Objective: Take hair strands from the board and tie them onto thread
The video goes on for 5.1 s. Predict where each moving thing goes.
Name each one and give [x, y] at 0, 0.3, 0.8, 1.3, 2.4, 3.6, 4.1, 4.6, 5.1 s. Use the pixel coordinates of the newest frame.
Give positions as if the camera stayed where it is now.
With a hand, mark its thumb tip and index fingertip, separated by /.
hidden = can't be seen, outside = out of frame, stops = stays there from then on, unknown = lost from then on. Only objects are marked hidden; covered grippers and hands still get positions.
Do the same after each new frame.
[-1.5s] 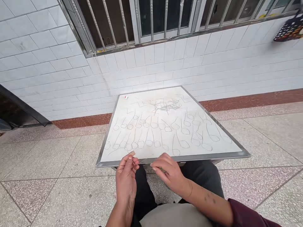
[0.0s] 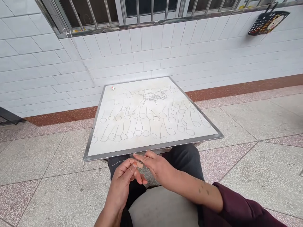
thin hair strand: [130, 160] [132, 162] [131, 163] [138, 164] [146, 165] [128, 169] [131, 171] [131, 170] [128, 168]
left hand: [137, 161]/[141, 168] [139, 162]/[143, 170] [139, 163]/[141, 172] [142, 168]/[146, 176] [145, 173]/[153, 181] [130, 169]/[136, 175] [135, 170]/[141, 184] [135, 170]/[141, 178] [131, 168]/[138, 177]
right hand: [144, 167]/[132, 156] [145, 171]/[133, 158] [144, 167]/[135, 161] [139, 162]/[137, 162] [150, 135]/[152, 137] [140, 168]/[136, 168] [144, 168]/[136, 169] [142, 170]/[135, 171] [139, 169]/[138, 169]

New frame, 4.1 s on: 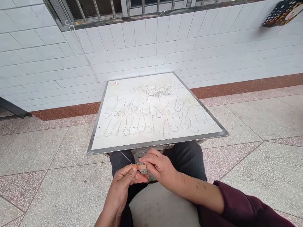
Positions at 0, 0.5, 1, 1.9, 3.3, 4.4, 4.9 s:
thin hair strand: [134, 165] [134, 164] [131, 162] [135, 157] [145, 165] [157, 181] [140, 158]
left hand: [138, 164]/[144, 177] [138, 164]/[144, 172] [134, 162]/[141, 170] [138, 155]/[142, 167] [152, 168]/[156, 184] [159, 176]/[159, 193] [143, 159]/[145, 166]
right hand: [147, 162]/[139, 163] [145, 164]/[138, 165] [142, 163]/[141, 163] [146, 161]/[144, 161] [146, 166]/[145, 165] [162, 131]/[162, 134] [150, 160]/[146, 159]

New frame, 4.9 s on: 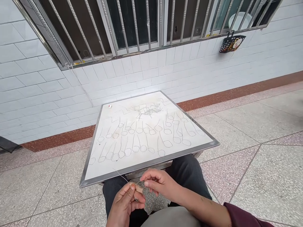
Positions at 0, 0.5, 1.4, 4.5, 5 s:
thin hair strand: [134, 183] [140, 181] [153, 138] [106, 129] [106, 129]
thin hair strand: hidden hidden hidden [118, 111] [113, 117]
left hand: [136, 184]/[140, 192] [137, 180]/[142, 178] [130, 185]/[133, 183] unknown
right hand: [143, 184]/[141, 184] [144, 178]/[141, 179] [157, 140]/[155, 140] [115, 123]/[116, 122] [113, 123]/[113, 121]

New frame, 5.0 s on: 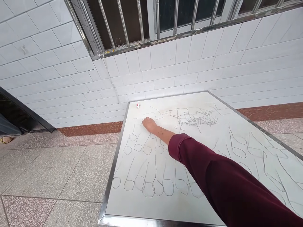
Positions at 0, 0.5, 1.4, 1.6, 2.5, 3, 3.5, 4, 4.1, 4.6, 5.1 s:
thin hair strand: [143, 119] [151, 162] outside outside hidden hidden hidden hidden hidden hidden hidden
right hand: [142, 127]/[142, 124] [155, 162]/[150, 166] outside outside unknown

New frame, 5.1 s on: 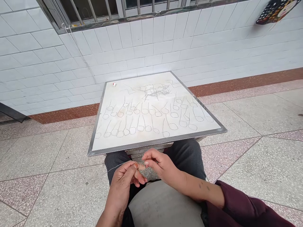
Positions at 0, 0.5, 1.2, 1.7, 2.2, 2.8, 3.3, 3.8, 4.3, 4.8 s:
thin hair strand: [131, 163] [135, 164] [136, 165] [135, 165] [136, 165] [134, 164] [137, 172] [141, 171] [141, 166] [140, 168]
left hand: [138, 163]/[142, 170] [139, 164]/[145, 170] [139, 164]/[145, 173] [141, 164]/[143, 178] [142, 164]/[146, 177] [139, 162]/[144, 172] [148, 170]/[154, 185] [145, 170]/[150, 183] [143, 172]/[148, 187] [143, 174]/[146, 189]
right hand: [145, 161]/[142, 162] [146, 161]/[139, 164] [147, 162]/[140, 165] [146, 163]/[140, 165] [146, 162]/[142, 164] [144, 162]/[142, 163] [141, 163]/[137, 165] [137, 164]/[137, 167] [138, 148]/[141, 149] [155, 123]/[157, 125]

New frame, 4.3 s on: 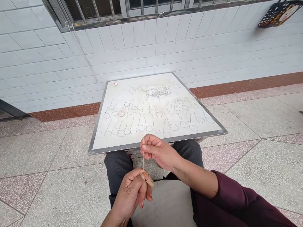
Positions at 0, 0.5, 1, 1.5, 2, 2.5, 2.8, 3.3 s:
thin hair strand: [143, 165] [142, 167] [140, 166] [142, 168] [143, 167] [132, 164] stops
left hand: [145, 171]/[150, 186] [145, 173]/[148, 188] [142, 170]/[143, 184] [144, 173]/[144, 186] [144, 172]/[144, 186] [135, 165]/[140, 174] stops
right hand: [141, 147]/[143, 148] [157, 123]/[159, 125] [138, 165]/[138, 161] [141, 150]/[143, 151] [145, 141]/[147, 141] [141, 163]/[138, 166] [140, 162]/[137, 165] [139, 162]/[136, 164]

